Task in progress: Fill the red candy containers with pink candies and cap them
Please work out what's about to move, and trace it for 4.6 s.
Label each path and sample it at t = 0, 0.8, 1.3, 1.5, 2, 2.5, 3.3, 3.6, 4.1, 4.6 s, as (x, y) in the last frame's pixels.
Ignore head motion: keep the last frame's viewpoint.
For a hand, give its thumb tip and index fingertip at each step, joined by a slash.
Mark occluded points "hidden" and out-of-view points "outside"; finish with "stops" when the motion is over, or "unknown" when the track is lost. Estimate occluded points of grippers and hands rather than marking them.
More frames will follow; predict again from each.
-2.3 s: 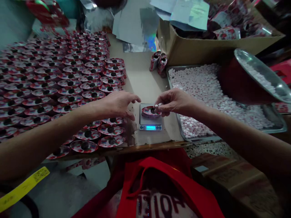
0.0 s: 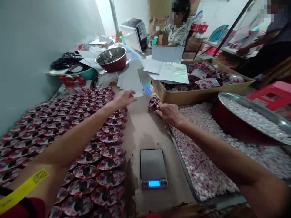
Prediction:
red candy container: (157, 107) (151, 164) (154, 168) (155, 167) (155, 167) (158, 168) (152, 173) (155, 172) (158, 172) (158, 172)
red candy container: (152, 104) (150, 133) (148, 135) stops
left hand: (138, 100)/(136, 96) (150, 137)/(155, 127) (139, 163)/(144, 150) (146, 166)/(151, 149) (146, 169)/(153, 150) (158, 169)/(157, 160) (137, 171)/(138, 152) (140, 172)/(140, 154) (160, 175)/(162, 165) (159, 168)/(159, 165)
right hand: (156, 112)/(159, 107) (153, 173)/(155, 167) (150, 163)/(159, 152) (175, 157)/(180, 156) (199, 153)/(201, 151) (176, 161)/(177, 156) (155, 173)/(153, 167) (194, 157)/(192, 148) (203, 151)/(205, 151) (170, 169)/(172, 166)

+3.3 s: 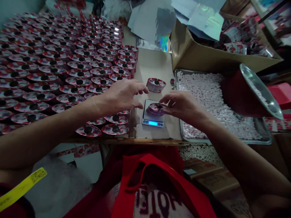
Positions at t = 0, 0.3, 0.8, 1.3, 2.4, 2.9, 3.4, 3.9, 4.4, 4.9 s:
red candy container: (156, 110) (159, 109) (162, 109) (162, 109) (161, 109) (163, 109) (158, 108) (163, 100) (143, 27) hidden
red candy container: (156, 85) (156, 85) (156, 85) (156, 85) (156, 85) (156, 85) (156, 85) (154, 85) (156, 108) (156, 108)
left hand: (144, 105)/(147, 93) (147, 106)/(148, 95) (163, 111)/(166, 105) (164, 106)/(164, 106) (157, 107)/(159, 97) (164, 107)/(167, 107) (153, 100)/(154, 95) (163, 102)/(162, 100) (142, 32)/(145, 23) (145, 43)/(138, 40)
right hand: (159, 110)/(158, 106) (191, 110)/(192, 103) (200, 107)/(202, 107) (174, 107)/(177, 106) (188, 101)/(186, 98) (175, 105)/(174, 107) (168, 90)/(168, 94) (159, 85)/(158, 86) (160, 113)/(159, 113) (209, 100)/(212, 95)

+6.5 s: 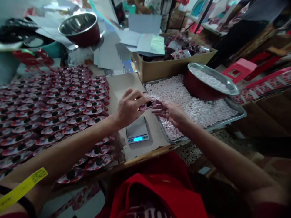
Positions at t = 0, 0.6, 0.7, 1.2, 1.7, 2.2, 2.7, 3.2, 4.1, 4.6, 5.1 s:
red candy container: (147, 105) (157, 97) (157, 97) (144, 100) (136, 123) (136, 123) (136, 123) (135, 125) (161, 67) (168, 65) (169, 83)
left hand: (146, 106)/(151, 100) (156, 97)/(160, 94) (156, 97)/(160, 94) (152, 107)/(148, 99) (133, 129)/(133, 109) (124, 132)/(120, 119) (120, 82)/(117, 79) (122, 130)/(131, 119) (161, 74)/(162, 73) (165, 78)/(162, 73) (170, 89)/(167, 84)
right hand: (161, 100)/(156, 102) (164, 98)/(163, 94) (162, 100)/(162, 94) (175, 104)/(174, 98) (166, 112)/(164, 107) (176, 133)/(180, 116) (144, 131)/(130, 112) (150, 115)/(153, 117) (169, 69)/(171, 63) (181, 56)/(173, 55) (178, 74)/(179, 75)

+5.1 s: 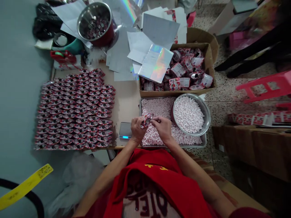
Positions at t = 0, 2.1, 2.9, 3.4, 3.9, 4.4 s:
small silver digital scale: (126, 131) (126, 131) (126, 131) (126, 131) (126, 131) (128, 112)
left hand: (147, 123)/(145, 120) (102, 82)/(104, 82) (119, 138)/(120, 140) (120, 136)/(120, 136) (119, 137)/(117, 138) (131, 114)/(121, 108)
right hand: (150, 121)/(151, 120) (142, 116)/(142, 116) (149, 117)/(152, 112) (155, 133)/(155, 130) (154, 134)/(153, 130) (154, 129)/(152, 125)

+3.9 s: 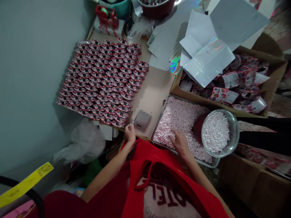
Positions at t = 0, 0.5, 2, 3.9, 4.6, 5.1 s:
small silver digital scale: (142, 121) (151, 102) (165, 76) stops
red steel bowl of caps: (156, 7) (156, 7) (156, 7) (124, 31) (120, 57) (120, 57)
left hand: (134, 122)/(131, 122) (154, 106)/(146, 96) (173, 47)/(170, 46) (105, 38)/(106, 42) (106, 61)/(105, 61) unknown
right hand: (171, 135)/(170, 131) (174, 130)/(173, 126) (176, 121)/(171, 124) (161, 86)/(165, 91) (126, 60)/(127, 61) (120, 56)/(122, 59)

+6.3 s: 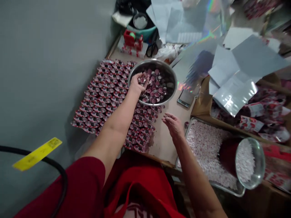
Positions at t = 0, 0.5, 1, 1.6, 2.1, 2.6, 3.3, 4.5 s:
handful of pink and silver caps: (142, 80) (127, 115) (125, 145) (136, 158) (139, 164) (130, 160) (141, 170) (132, 166)
left hand: (142, 74)/(144, 73) (124, 106)/(130, 105) (122, 138)/(129, 135) (136, 154)/(136, 151) (141, 157)/(140, 155) (131, 152)/(132, 148) (135, 157)/(142, 159) (131, 160)/(130, 153)
right hand: (166, 116)/(165, 115) (149, 141)/(147, 140) (148, 137)/(150, 134) (139, 155)/(136, 152) (142, 158)/(142, 156) (145, 141)/(145, 140) (140, 164)/(140, 164) (134, 164)/(130, 161)

